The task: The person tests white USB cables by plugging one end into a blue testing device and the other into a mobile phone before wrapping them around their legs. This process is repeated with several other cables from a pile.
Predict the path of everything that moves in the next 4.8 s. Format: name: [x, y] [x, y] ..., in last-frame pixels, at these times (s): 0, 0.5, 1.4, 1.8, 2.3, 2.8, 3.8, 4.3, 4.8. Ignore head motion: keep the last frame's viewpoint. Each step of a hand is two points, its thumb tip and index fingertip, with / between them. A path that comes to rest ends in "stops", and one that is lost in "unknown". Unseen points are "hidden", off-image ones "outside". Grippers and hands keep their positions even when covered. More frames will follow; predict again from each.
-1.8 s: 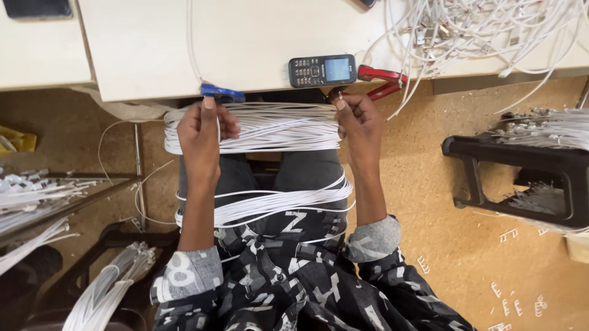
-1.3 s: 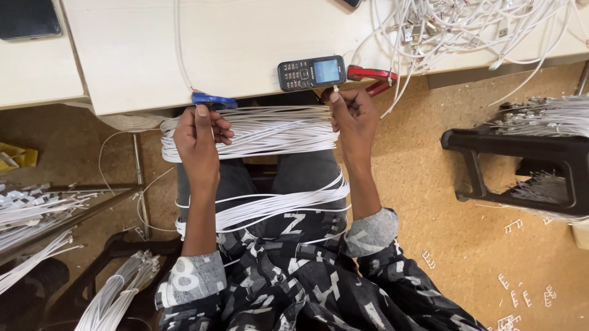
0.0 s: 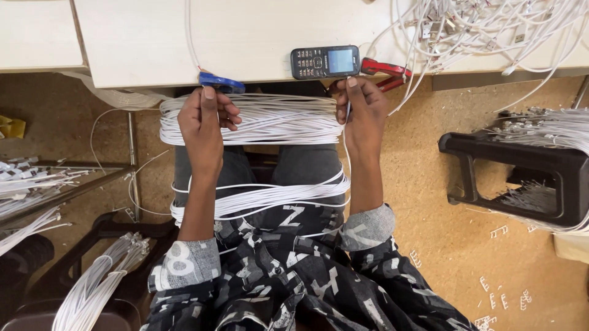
white USB cable: [279, 190] [277, 190] [278, 192] [277, 192] [290, 180] hidden hidden hidden hidden
white USB cable: hidden hidden hidden hidden hidden hidden [277, 188] [249, 185] [251, 174]
left hand: [206, 89]/[226, 102] [205, 92]/[226, 102] [209, 93]/[227, 105] [206, 91]/[223, 105] [43, 153]/[45, 145] unknown
right hand: [352, 81]/[343, 87] [362, 79]/[338, 86] [354, 92]/[342, 104] [379, 130]/[368, 129] outside/[584, 170] [421, 124]/[422, 119] [323, 195]/[319, 183] [421, 139]/[418, 143] [468, 166]/[465, 170]

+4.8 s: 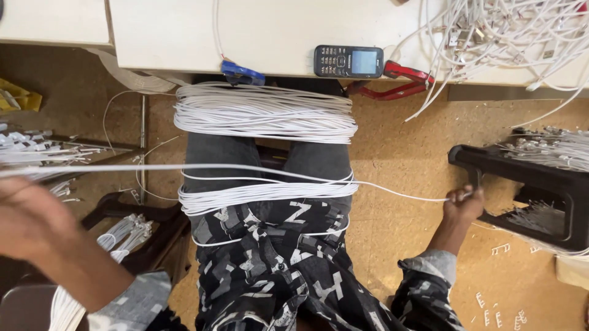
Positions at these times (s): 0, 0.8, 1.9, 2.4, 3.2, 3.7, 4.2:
white USB cable: [262, 169] [287, 187] [299, 138] stops
left hand: outside/[0, 157] [231, 92]/[252, 95] [229, 79]/[249, 89] [227, 79]/[249, 90] stops
right hand: [478, 182]/[475, 185] [361, 123]/[345, 121] [367, 95]/[361, 92] [369, 90]/[361, 87] [371, 83]/[363, 89] [370, 86]/[360, 87] [366, 94]/[360, 89]

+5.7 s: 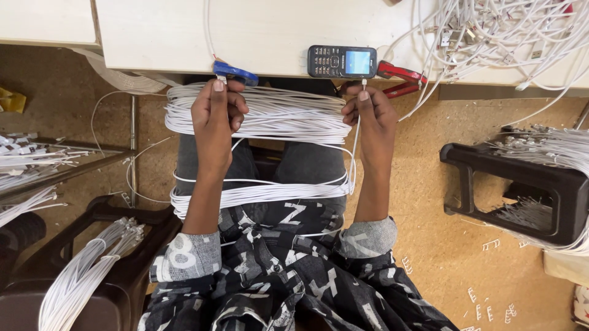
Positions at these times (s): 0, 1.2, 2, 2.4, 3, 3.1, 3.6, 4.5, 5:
white USB cable: [293, 139] [251, 100] hidden hidden hidden hidden hidden hidden hidden
white USB cable: hidden hidden [285, 176] [259, 182] [249, 181] [252, 170] [260, 137] [305, 137] [307, 137]
right hand: [363, 92]/[350, 91] [462, 129]/[476, 125] [297, 155]/[262, 168] [448, 152]/[440, 169] [484, 163]/[481, 164] [492, 166]/[488, 169] [455, 120]/[447, 110] [364, 119]/[360, 116] [351, 120]/[347, 119]

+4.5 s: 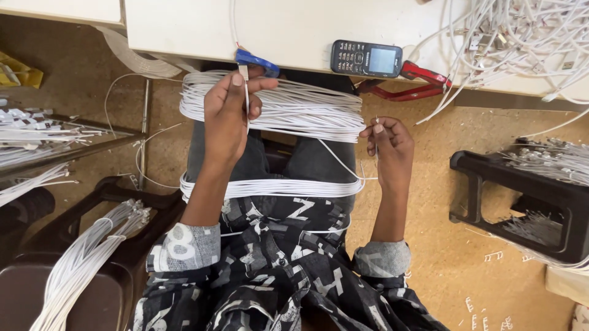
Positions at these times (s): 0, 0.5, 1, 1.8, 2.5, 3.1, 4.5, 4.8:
left hand: [238, 75]/[260, 76] [236, 74]/[256, 74] [235, 65]/[237, 69] [233, 70]/[255, 86] stops
right hand: [377, 125]/[373, 122] [364, 125]/[360, 124] [378, 99]/[375, 101] [385, 89]/[383, 93] [385, 90]/[381, 93] [381, 85]/[378, 88] [377, 99]/[378, 93] [379, 96]/[375, 91]

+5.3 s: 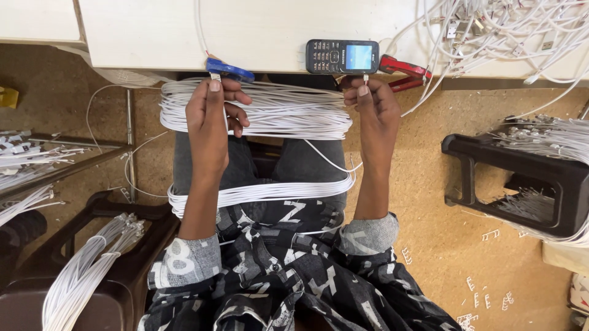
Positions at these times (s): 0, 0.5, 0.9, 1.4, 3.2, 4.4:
white USB cable: [306, 141] [303, 140] [293, 138] hidden hidden hidden
white USB cable: hidden hidden hidden hidden [247, 171] [275, 159]
left hand: [214, 81]/[236, 88] [215, 78]/[235, 97] [167, 108]/[182, 118] unknown
right hand: [361, 86]/[355, 83] [357, 99]/[348, 102] [451, 127]/[439, 125] [434, 121]/[431, 124] [448, 186]/[448, 185] [382, 124]/[369, 121]

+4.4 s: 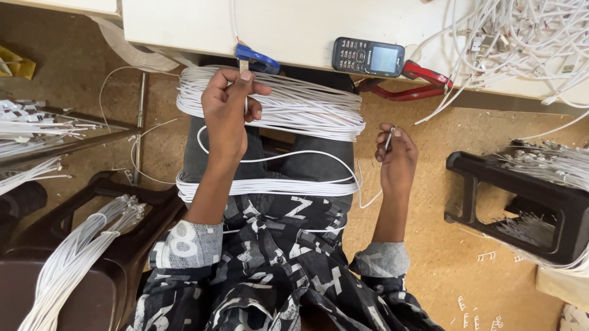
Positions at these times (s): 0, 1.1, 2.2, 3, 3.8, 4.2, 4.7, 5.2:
white USB cable: [290, 154] [287, 179] [283, 179] stops
right hand: [397, 132]/[384, 128] [382, 87]/[377, 88] [390, 88]/[374, 92] [390, 86]/[374, 92] [394, 84]/[373, 90] [389, 89]/[373, 92] [389, 86]/[374, 89] [405, 92]/[376, 90]

